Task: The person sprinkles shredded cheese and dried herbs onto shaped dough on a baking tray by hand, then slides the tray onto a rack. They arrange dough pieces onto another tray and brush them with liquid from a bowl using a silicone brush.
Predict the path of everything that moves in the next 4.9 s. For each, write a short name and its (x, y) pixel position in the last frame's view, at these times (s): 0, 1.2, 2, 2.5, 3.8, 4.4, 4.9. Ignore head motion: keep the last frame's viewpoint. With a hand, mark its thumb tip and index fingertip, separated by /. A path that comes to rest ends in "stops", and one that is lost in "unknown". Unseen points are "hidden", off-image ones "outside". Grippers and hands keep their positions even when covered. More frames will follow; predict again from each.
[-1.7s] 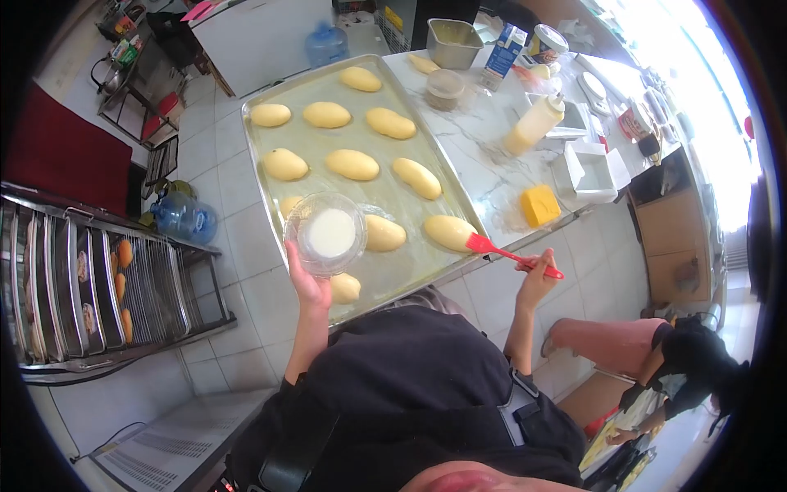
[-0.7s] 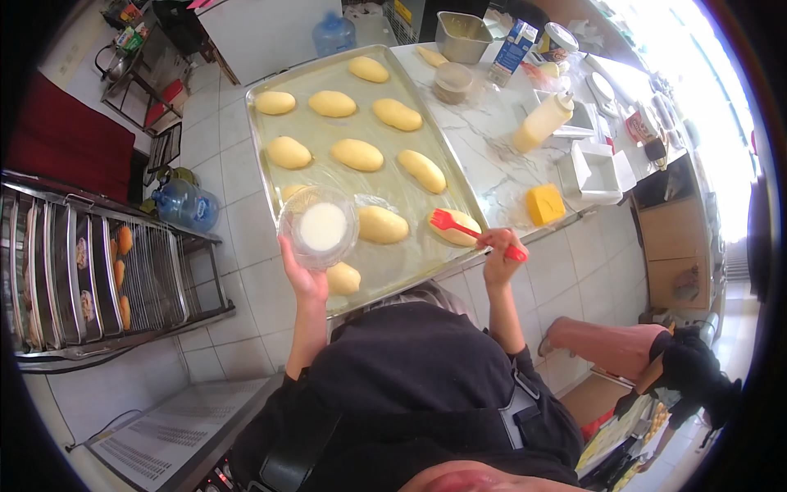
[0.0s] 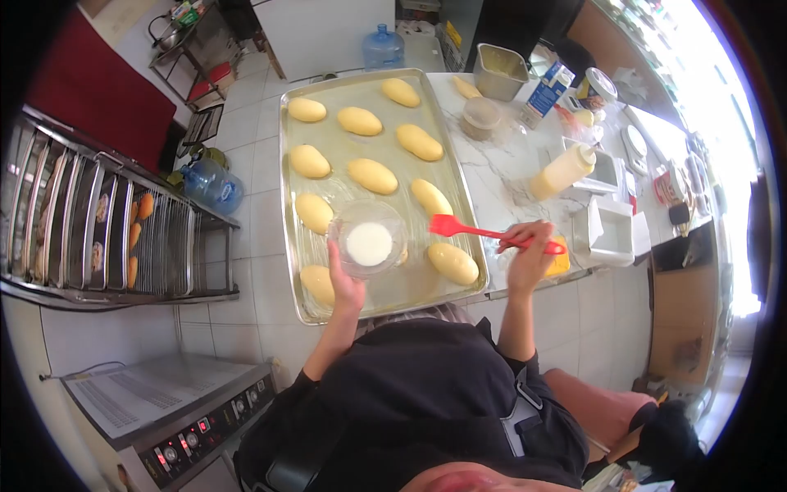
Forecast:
small clear bowl of milk: (368, 239) (325, 243) (328, 262) hidden (387, 231) (376, 232) (376, 234)
red silicone brush: (494, 235) (470, 182) (472, 218) (477, 220) (442, 217) (468, 177) (444, 187)
left hand: (327, 242)/(343, 224) (295, 265)/(301, 246) (298, 286)/(300, 262) unknown
right hand: (545, 225)/(519, 239) (506, 167)/(490, 180) (481, 203)/(483, 216) (487, 205)/(488, 218) (462, 196)/(454, 216) (494, 157)/(485, 173) (446, 178)/(456, 189)

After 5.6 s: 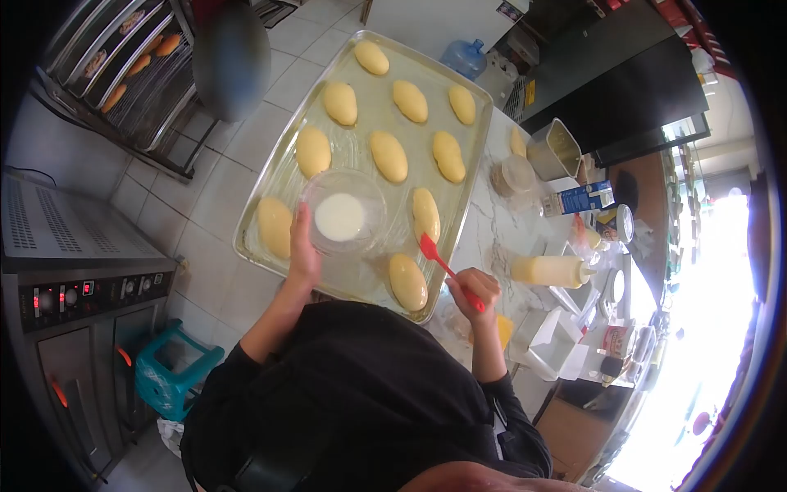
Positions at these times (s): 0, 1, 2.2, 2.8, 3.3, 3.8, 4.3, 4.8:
small clear bowl of milk: (343, 212) (341, 211) (231, 123) (238, 95) (243, 90) (244, 90) (241, 92) (229, 92)
red silicone brush: (450, 272) (481, 275) (336, 185) (316, 180) (289, 174) (330, 202) (325, 172) (343, 175)
left hand: (299, 205)/(319, 193) (295, 207)/(315, 196) (202, 111)/(222, 111) (213, 79)/(236, 82) (218, 73)/(242, 79) (217, 73)/(242, 80) (214, 74)/(239, 80) (201, 79)/(225, 80)
right hand: (449, 276)/(458, 280) (514, 289)/(500, 293) (372, 195)/(354, 202) (333, 197)/(323, 204) (288, 187)/(291, 197) (355, 231)/(336, 229) (355, 201)/(334, 198) (386, 194)/(363, 197)

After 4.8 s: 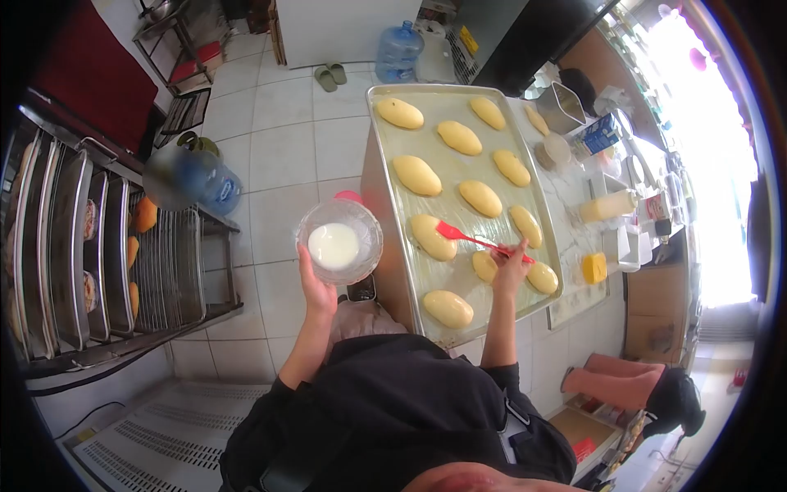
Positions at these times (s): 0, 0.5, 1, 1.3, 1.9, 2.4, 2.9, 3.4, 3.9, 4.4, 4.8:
small clear bowl of milk: (339, 241) (333, 240) (327, 238) (333, 238) (335, 235) (342, 230) (406, 219) (437, 221) (411, 213) (379, 206) (381, 205)
red silicone brush: (483, 244) (467, 224) (464, 252) (463, 252) (479, 228) (451, 258) (540, 257) (507, 236) (537, 237) (540, 241) (492, 222)
right hand: (529, 241)/(512, 252) (506, 214)/(487, 228) (475, 245)/(469, 259) (479, 242)/(472, 256) (508, 216)/(497, 232) (455, 261)/(461, 266) (574, 267)/(560, 258) (544, 234)/(528, 235) (559, 246)/(549, 242) (550, 249)/(542, 245) (504, 235)/(498, 234)

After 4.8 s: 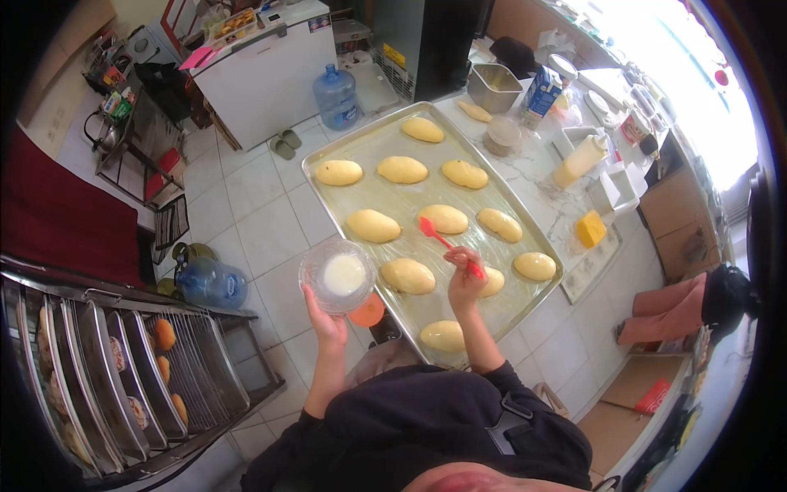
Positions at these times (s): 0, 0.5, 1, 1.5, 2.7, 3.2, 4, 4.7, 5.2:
small clear bowl of milk: (337, 276) (344, 275) (381, 269) (376, 270) (340, 280) (329, 282) (307, 305) (337, 364) (283, 340)
red silicone brush: (449, 246) (452, 259) (443, 272) (482, 227) (475, 218) (467, 240) (480, 247) (485, 189) (331, 310)
left hand: (301, 287)/(312, 267) (308, 286)/(319, 266) (345, 273)/(358, 255) (342, 276)/(355, 260) (303, 293)/(315, 272) (293, 296)/(305, 275) (274, 326)/(283, 302) (312, 393)/(307, 366) (254, 357)/(261, 334)
right hand: (464, 255)/(460, 254) (463, 264)/(461, 268) (476, 262)/(461, 271) (525, 224)/(509, 231) (508, 211)/(490, 217) (486, 237)/(478, 244) (505, 253)/(494, 252) (503, 166)/(495, 179) (365, 268)/(359, 287)

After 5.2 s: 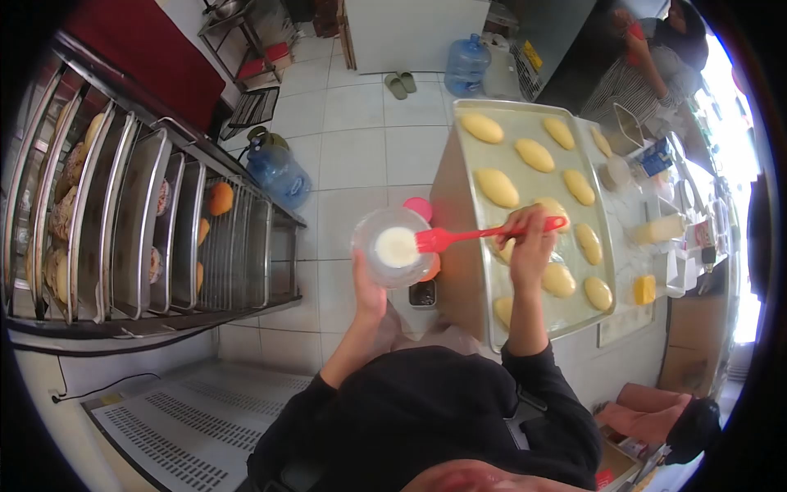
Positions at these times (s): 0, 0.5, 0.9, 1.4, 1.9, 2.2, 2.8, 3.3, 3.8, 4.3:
small clear bowl of milk: (392, 246) (342, 212) (364, 166) (426, 93) (470, 84) (475, 72) (471, 74) (477, 107) (477, 120) (472, 96)
red silicone brush: (489, 232) (373, 201) (505, 196) (528, 210) (523, 203) (481, 149) (502, 141) (496, 99) (500, 116) (519, 208)
left hand: (355, 251)/(367, 232) (305, 206)/(323, 197) (329, 153)/(351, 150) (403, 71)/(419, 76) (455, 57)/(469, 69) (461, 48)/(475, 59) (458, 51)/(472, 65) (467, 78)/(482, 94) (466, 89)/(477, 106) (462, 70)/(477, 87)
right hand: (545, 209)/(524, 223) (407, 178)/(398, 197) (551, 213)/(531, 213) (534, 218)/(526, 227) (520, 203)/(513, 215) (478, 148)/(479, 160) (496, 137)/(499, 143) (515, 103)/(499, 114) (526, 124)/(508, 132) (549, 237)/(531, 231)

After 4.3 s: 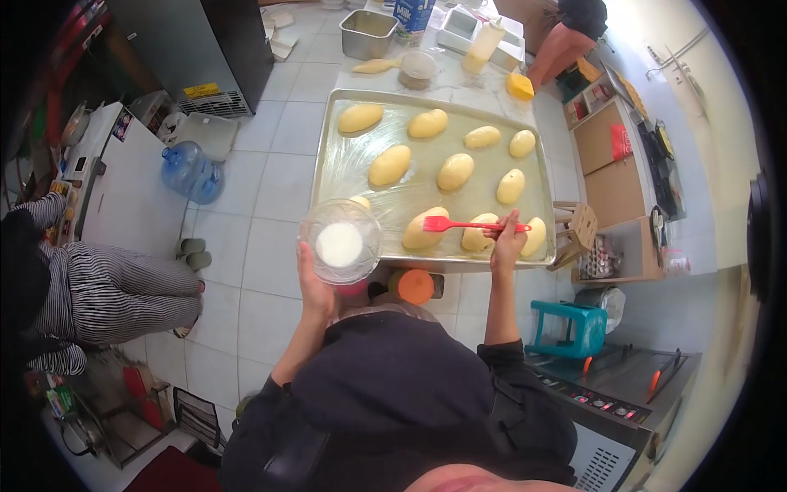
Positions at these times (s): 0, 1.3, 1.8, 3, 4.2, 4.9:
small clear bowl of milk: (341, 241) (310, 245) (324, 239) (326, 231) (258, 181) (244, 198)
red silicone brush: (475, 225) (454, 245) (483, 229) (418, 224) (332, 227) (345, 195)
left hand: (299, 244)/(316, 224) (269, 253)/(282, 231) (282, 245)/(295, 223) (287, 236)/(298, 216) (226, 170)/(247, 161) (210, 204)/(225, 190)
right hand: (520, 212)/(503, 224) (468, 236)/(467, 247) (509, 221)/(501, 229) (466, 215)/(446, 230) (318, 241)/(335, 240) (354, 175)/(360, 186)

